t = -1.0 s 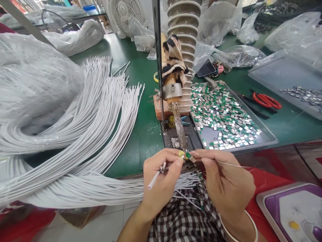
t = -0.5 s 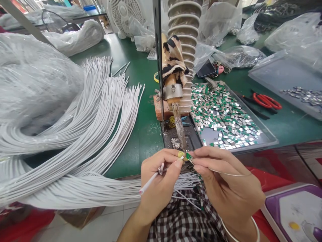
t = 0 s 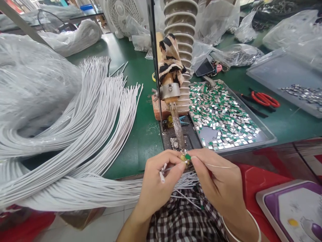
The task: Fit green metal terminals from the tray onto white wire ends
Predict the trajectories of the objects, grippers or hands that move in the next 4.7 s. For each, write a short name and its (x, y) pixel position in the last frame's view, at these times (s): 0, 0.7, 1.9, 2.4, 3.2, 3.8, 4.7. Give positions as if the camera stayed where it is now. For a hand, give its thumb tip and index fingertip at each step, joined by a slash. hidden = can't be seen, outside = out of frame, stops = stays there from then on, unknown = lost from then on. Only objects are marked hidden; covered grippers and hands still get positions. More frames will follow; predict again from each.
thin solder wire: (217, 167) (223, 177) (228, 184) (225, 179) (225, 138) (223, 162) (221, 174)
left hand: (182, 162)/(185, 173) (180, 160)/(179, 172) (183, 180)/(184, 188) (184, 174)/(184, 180) (186, 175)/(190, 178) (182, 163)/(185, 170) (178, 160)/(181, 169)
right hand: (194, 157)/(185, 158) (194, 163)/(188, 161) (189, 179)/(186, 184) (191, 174)/(184, 176) (208, 130)/(206, 133) (195, 154)/(188, 153) (194, 160)/(187, 154)

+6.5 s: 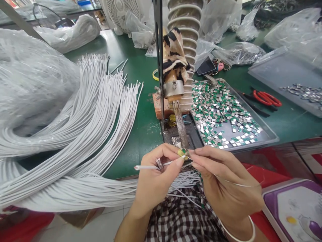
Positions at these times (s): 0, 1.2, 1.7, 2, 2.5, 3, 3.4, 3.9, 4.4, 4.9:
thin solder wire: (229, 182) (229, 182) (228, 173) (228, 181) (230, 196) (236, 155) (239, 135) (227, 172) (229, 176) (230, 181)
green metal terminal: (185, 153) (185, 155) (191, 162) hidden hidden hidden hidden hidden hidden hidden
green metal terminal: hidden hidden hidden hidden hidden hidden (213, 133) (190, 156) (191, 156) (190, 159)
left hand: (181, 158)/(181, 165) (182, 161)/(181, 170) (186, 167)/(187, 178) (157, 170)/(177, 172) (184, 181)/(186, 190) (186, 177)/(190, 181) (186, 171)/(188, 175) (183, 161)/(186, 170) (180, 160)/(184, 169) (180, 161)/(184, 172)
right hand: (198, 161)/(191, 158) (199, 164)/(196, 159) (198, 163)/(196, 159) (196, 176)/(198, 176) (192, 183)/(190, 185) (211, 144)/(206, 143) (216, 130)/(213, 135) (196, 158)/(193, 157) (202, 160)/(198, 158) (203, 167)/(197, 165)

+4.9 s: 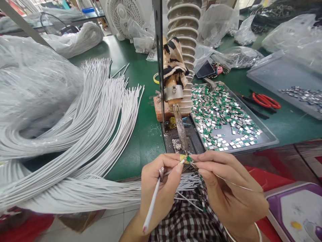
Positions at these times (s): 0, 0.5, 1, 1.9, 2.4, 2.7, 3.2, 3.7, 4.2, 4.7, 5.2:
bunch of white wires: (101, 193) (101, 194) (102, 192) (104, 191) stops
thin solder wire: (229, 182) (223, 168) (227, 182) (230, 183) (241, 190) (226, 204) (231, 183) (234, 165) (237, 140) (229, 166) (223, 166)
green metal terminal: (190, 160) (189, 156) (185, 153) (185, 154) (188, 158) hidden hidden hidden hidden hidden hidden
green metal terminal: hidden hidden hidden hidden hidden hidden hidden hidden (214, 136) (196, 156) (191, 158)
left hand: (180, 163)/(184, 173) (183, 163)/(185, 173) (180, 159)/(182, 169) (180, 157)/(182, 167) (184, 164)/(185, 174) (195, 182)/(198, 190) (188, 182)/(191, 187) (191, 179)/(193, 183) (183, 166)/(187, 171) (182, 161)/(184, 169) (183, 163)/(184, 170)
right hand: (202, 169)/(196, 166) (199, 159)/(191, 157) (199, 163)/(192, 159) (200, 162)/(193, 155) (206, 171)/(201, 162) (193, 183)/(188, 182) (200, 178)/(197, 182) (207, 160)/(204, 169) (217, 137)/(211, 135) (198, 159)/(198, 163) (194, 160)/(193, 158)

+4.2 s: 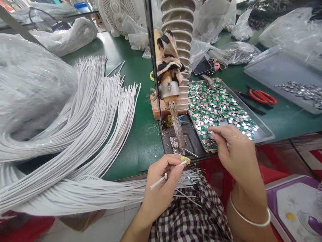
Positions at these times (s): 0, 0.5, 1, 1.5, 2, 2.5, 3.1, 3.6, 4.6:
thin solder wire: (234, 137) (226, 163) (220, 163) (225, 166) (225, 181) (218, 164) (225, 176) (216, 197) hidden
green metal terminal: (211, 133) (193, 154) (188, 156) (189, 157) (188, 157) (186, 156) (183, 152) hidden hidden
left hand: (181, 164)/(185, 169) (179, 159)/(182, 167) (180, 161)/(182, 168) (178, 160)/(179, 168) (176, 158)/(178, 168) (181, 162)/(184, 171) (178, 158)/(179, 165) (190, 176)/(192, 185) (187, 172)/(193, 172)
right hand: (214, 134)/(208, 133) (195, 157)/(195, 160) (191, 158)/(190, 156) (203, 158)/(197, 153) (196, 164)/(190, 160) (193, 157)/(187, 160) (194, 159)/(188, 156) (192, 182)/(184, 175) (210, 132)/(210, 136)

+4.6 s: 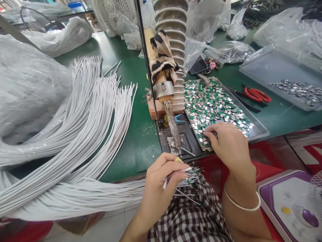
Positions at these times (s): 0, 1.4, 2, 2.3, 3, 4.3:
bunch of white wires: (101, 196) (91, 197) (93, 197) (94, 196) (93, 198) (99, 195)
thin solder wire: hidden (226, 168) (219, 172) (220, 159) (215, 167) (229, 167)
green metal terminal: hidden (185, 156) (183, 155) (185, 157) (180, 151) hidden
left hand: (184, 171)/(191, 171) (174, 159)/(179, 169) (172, 158)/(178, 168) (175, 160)/(180, 168) (174, 157)/(177, 167) (182, 172)/(188, 184)
right hand: (207, 131)/(207, 134) (201, 157)/(192, 153) (189, 161)/(184, 163) (194, 156)/(188, 162) (190, 156)/(183, 156) (194, 175)/(193, 186)

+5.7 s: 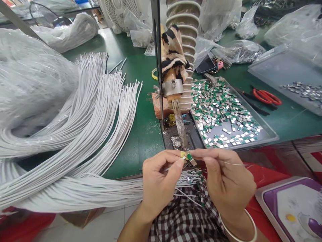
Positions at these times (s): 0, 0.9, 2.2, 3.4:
bunch of white wires: (101, 192) (100, 191) (101, 192) (89, 194)
thin solder wire: (231, 164) (231, 171) (237, 182) hidden
green metal terminal: (191, 159) (191, 157) (184, 154) hidden
left hand: (179, 159)/(185, 169) (180, 160)/(186, 168) (182, 161)/(182, 172) (151, 201)/(148, 198)
right hand: (205, 156)/(197, 155) (204, 160)/(195, 162) (201, 165)/(196, 160) (211, 160)/(208, 155)

